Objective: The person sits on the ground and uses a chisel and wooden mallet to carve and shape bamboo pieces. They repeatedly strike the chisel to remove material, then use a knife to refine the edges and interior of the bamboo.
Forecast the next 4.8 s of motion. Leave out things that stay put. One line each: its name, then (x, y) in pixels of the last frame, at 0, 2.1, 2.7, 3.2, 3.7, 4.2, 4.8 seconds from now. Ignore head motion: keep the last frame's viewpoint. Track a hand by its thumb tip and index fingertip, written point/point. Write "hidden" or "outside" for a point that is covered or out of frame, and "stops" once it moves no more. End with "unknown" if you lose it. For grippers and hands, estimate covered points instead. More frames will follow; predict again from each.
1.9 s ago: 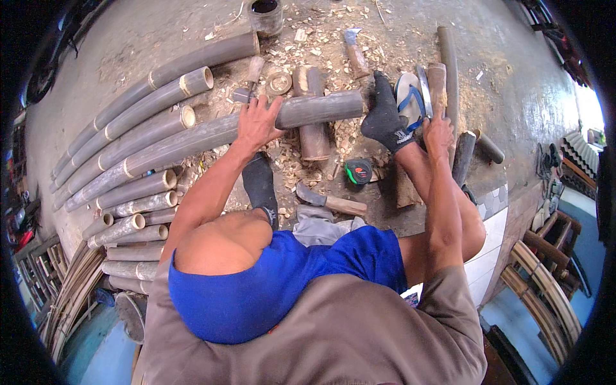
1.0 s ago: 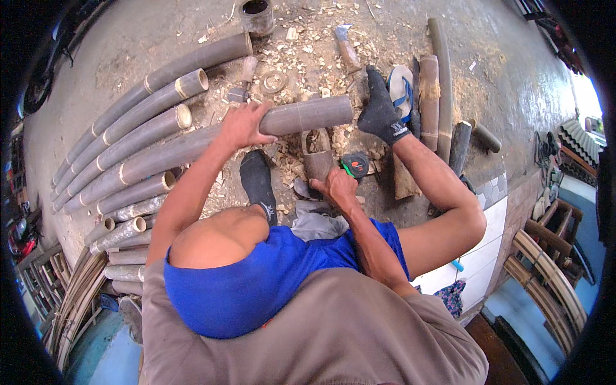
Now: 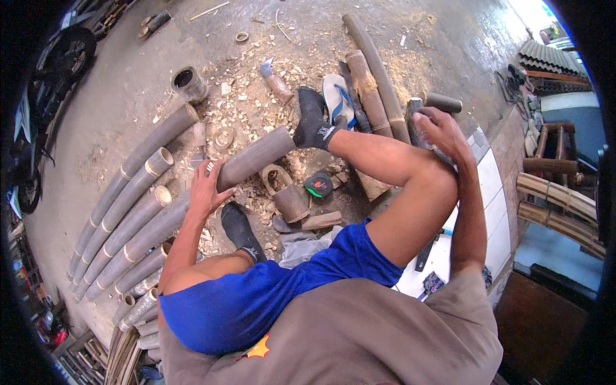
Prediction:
medium-length bamboo pole: (380, 75) (146, 127) (191, 100) (230, 91) (227, 91) (225, 85) (240, 72)
wooden-handled chisel: (276, 83) (276, 82) (311, 194) (313, 207) (287, 168) (289, 168) (302, 222)
left hand: (231, 191)/(220, 160) (169, 134)/(160, 139) (202, 101)/(180, 96) (251, 103)/(220, 90) (256, 106)/(219, 93) (253, 102)/(221, 91) (259, 87)/(238, 87)
right hand: (414, 119)/(415, 114) (278, 94)/(288, 79) (314, 175)/(309, 174) (310, 191)/(309, 198) (283, 163)/(290, 164) (285, 169)/(291, 172) (308, 235)/(305, 213)

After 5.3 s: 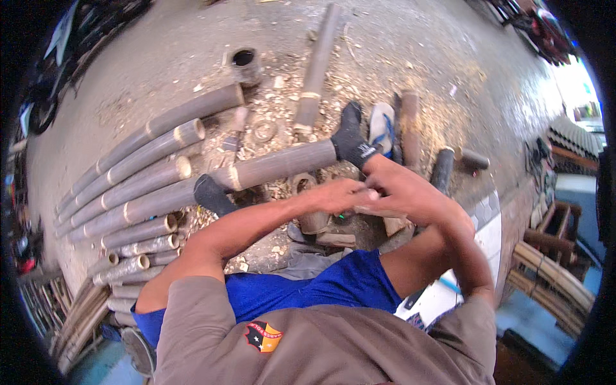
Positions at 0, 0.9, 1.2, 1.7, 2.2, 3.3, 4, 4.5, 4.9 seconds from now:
wooden-handled chisel: (364, 195) (221, 43) (227, 46) (237, 45) (361, 159) (351, 145) (349, 142) (344, 144) (343, 142)
frayed bamboo mallet: (410, 130) (429, 140) (494, 132) (512, 168) (455, 184) (404, 161) (528, 195) (387, 169) (384, 165)
left hand: (371, 200)/(368, 196) (231, 37)/(226, 40) (239, 41)/(232, 44) (247, 34)/(230, 34) (371, 169)/(364, 150) (363, 155)/(352, 140) (362, 148)/(350, 138) (357, 149)/(345, 141) (355, 148)/(343, 139)
right hand: (371, 207)/(371, 187) (432, 166)/(439, 164) (475, 160)/(477, 157) (502, 195)/(480, 181) (429, 237)/(427, 212) (399, 196)/(416, 177) (462, 183)/(463, 181) (434, 188)/(440, 184) (448, 188)/(456, 182)

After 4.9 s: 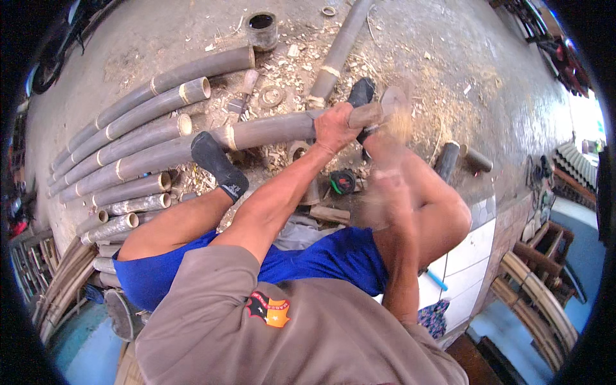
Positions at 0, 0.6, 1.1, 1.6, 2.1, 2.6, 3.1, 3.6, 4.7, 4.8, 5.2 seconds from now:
wooden-handled chisel: (350, 117) (341, 123) (344, 120) (252, 22) (233, 16) (236, 99) (244, 122) (242, 123) (248, 123) (256, 129) (247, 124)
frayed bamboo mallet: (390, 144) (458, 154) (434, 146) (436, 132) (411, 129) (377, 128) (333, 146) (335, 150) (59, 123) (190, 130) (44, 119)
left hand: (362, 125)/(351, 114) (356, 123)/(345, 115) (358, 125)/(347, 117) (266, 7)/(261, 14) (237, 4)/(232, 9) (242, 85)/(243, 87) (248, 109)/(251, 111) (249, 110)/(252, 117) (259, 112)/(260, 117) (258, 112)/(259, 116) (263, 113)/(260, 117)
right hand: (452, 177)/(460, 174) (411, 178)/(421, 168) (423, 179)/(419, 166) (414, 173)/(410, 159) (396, 162)/(396, 154) (357, 172)/(383, 146) (331, 197)/(358, 162) (333, 200)/(359, 165) (150, 138)/(108, 89) (230, 136)/(189, 99) (132, 129)/(85, 87)

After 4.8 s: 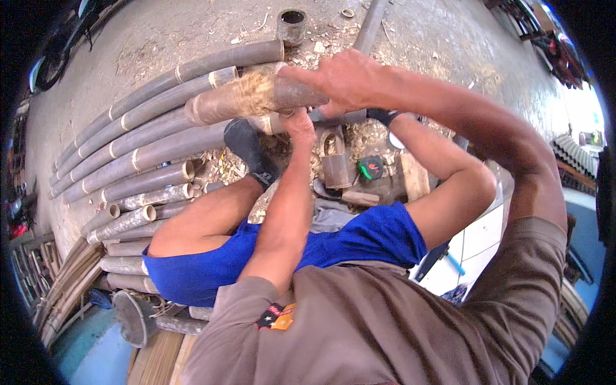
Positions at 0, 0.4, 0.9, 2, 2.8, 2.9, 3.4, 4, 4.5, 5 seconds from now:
wooden-handled chisel: (295, 114) (283, 109) (285, 111) (294, 110) (299, 110) (290, 113) (302, 112) (284, 77) (261, 13) (290, 70)
frayed bamboo mallet: (258, 94) (101, 38) (138, 78) (234, 96) (339, 26) (258, 11) (288, 61) (451, 96) (436, 106) (397, 85)
left hand: (297, 98)/(298, 101) (299, 100)/(297, 103) (297, 101)/(298, 107) (308, 101)/(307, 102) (307, 102)/(307, 104) (300, 105)/(299, 105) (311, 103)/(314, 105) (292, 65)/(293, 69) (265, 1)/(261, 7) (297, 59)/(296, 63)
right hand: (300, 103)/(261, 64) (214, 72)/(159, 21) (254, 85)/(206, 40) (297, 81)/(247, 55) (388, 87)/(383, 30) (337, 52)/outside (371, 94)/(340, 44) (433, 140)/(450, 118) (421, 141)/(432, 130) (395, 131)/(412, 102)

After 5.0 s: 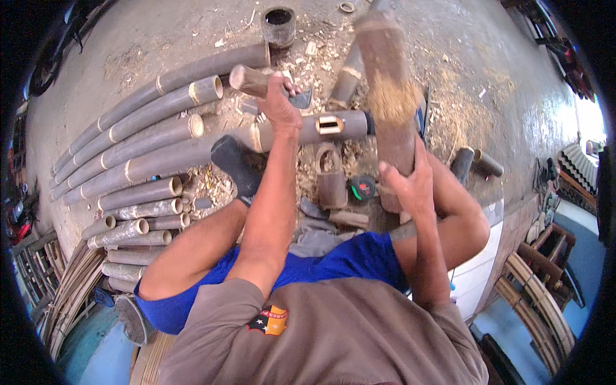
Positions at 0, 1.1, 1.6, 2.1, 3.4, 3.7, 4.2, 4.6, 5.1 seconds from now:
wooden-handled chisel: (269, 87) (288, 115) (287, 100) (283, 130) (292, 125) (361, 103) (380, 121) stops
frayed bamboo mallet: (393, 108) (110, 68) (266, 52) (283, 72) (443, 148) (467, 171) (464, 169) (490, 173) (488, 175)
left hand: (277, 74)/(276, 78) (301, 106)/(300, 111) (300, 93)/(300, 99) (294, 121)/(295, 128) (294, 110)/(294, 113) (370, 112)/(360, 102) (392, 131)/(386, 115) (393, 131)/(383, 116) (389, 131)/(381, 116)
right hand: (384, 165)/(409, 129) (231, 93)/(181, 26) (339, 120)/(332, 42) (347, 144)/(345, 66) (426, 200)/(450, 161) (423, 210)/(445, 187) (429, 211)/(444, 187) (454, 208)/(456, 192) (423, 182)/(437, 175)

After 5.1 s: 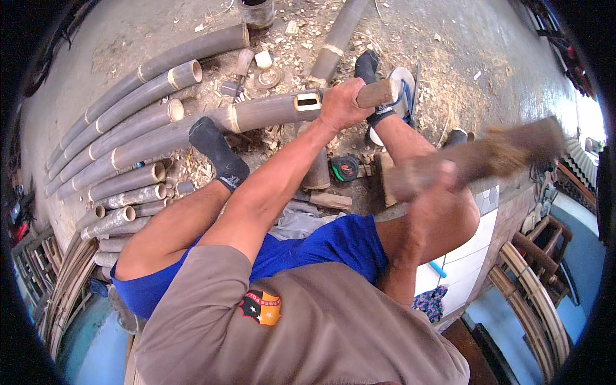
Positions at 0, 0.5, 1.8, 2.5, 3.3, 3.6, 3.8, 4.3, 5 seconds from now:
wooden-handled chisel: (360, 97) (357, 98) outside (371, 121) (357, 108) (358, 109) (359, 110) (354, 115) (255, 101)
frayed bamboo mallet: (481, 159) (419, 126) (413, 129) (443, 148) (442, 134) (424, 139) (458, 152) (418, 150) (323, 100)
left hand: (373, 109)/(364, 93) (364, 112)/(359, 96) outside (384, 129)/(377, 112) (371, 120)/(361, 107) (369, 120)/(360, 109) (372, 121)/(363, 109) (362, 122)/(353, 111) (263, 88)/(264, 92)
right hand: (407, 163)/(425, 156) (405, 158)/(413, 149) (396, 155)/(412, 141) (403, 188)/(430, 165) (419, 168)/(441, 155) (412, 166)/(432, 154) (417, 165)/(431, 163) (410, 175)/(427, 161) (328, 157)/(359, 97)

